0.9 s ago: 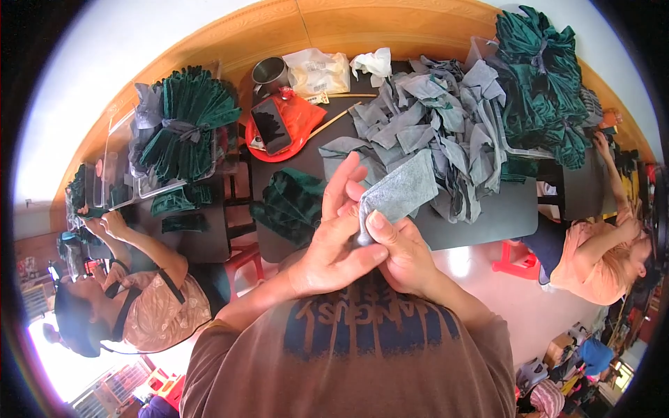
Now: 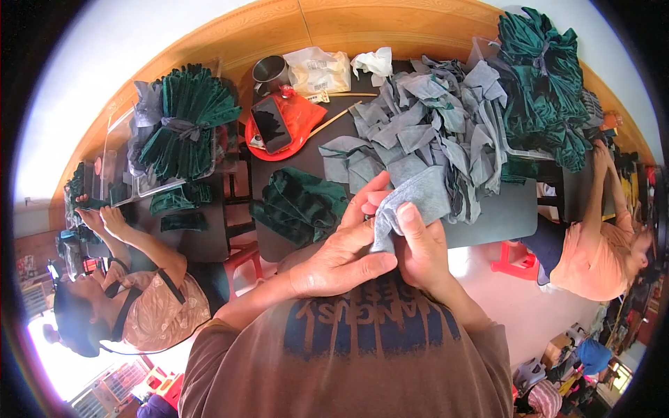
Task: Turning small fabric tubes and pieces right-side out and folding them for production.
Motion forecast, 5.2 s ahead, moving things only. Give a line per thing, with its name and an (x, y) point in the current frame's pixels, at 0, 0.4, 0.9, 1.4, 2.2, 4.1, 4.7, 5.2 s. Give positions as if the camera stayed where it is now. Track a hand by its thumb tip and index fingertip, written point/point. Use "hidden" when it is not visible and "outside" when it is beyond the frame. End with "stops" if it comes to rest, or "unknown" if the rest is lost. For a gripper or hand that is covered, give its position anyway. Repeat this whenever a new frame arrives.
gray and green fabric tube: (406, 205) (388, 223) (388, 219) (379, 223) (372, 233) (353, 228) (382, 232) (374, 249)
left hand: (391, 264)/(409, 221) (363, 205)/(385, 204) (366, 233)/(387, 232) (383, 237)/(397, 228) (386, 259)/(394, 239) (351, 228)/(357, 213) (366, 247)/(371, 232) (373, 227)/(379, 213)
right hand: (411, 204)/(378, 196) (359, 230)/(358, 200) (383, 223)/(373, 208) (358, 242)/(357, 193) (373, 259)/(364, 196) (369, 249)/(373, 240) (390, 233)/(395, 220) (387, 238)/(400, 222)

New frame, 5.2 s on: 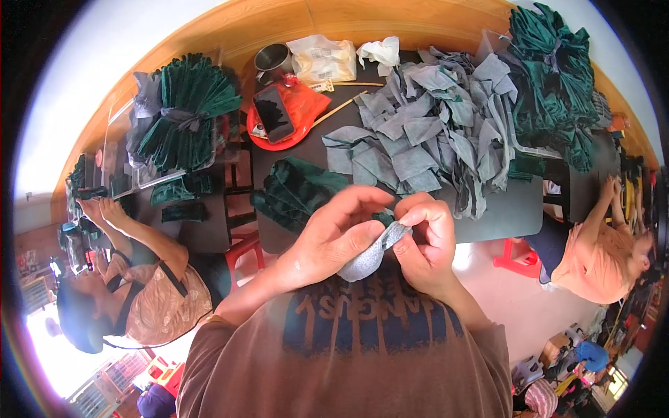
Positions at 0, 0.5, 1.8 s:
left hand: (377, 222)/(384, 208) (363, 212)/(372, 208) (357, 206)/(357, 194)
right hand: (392, 234)/(406, 218) (382, 243)/(388, 221) (394, 245)/(394, 226)

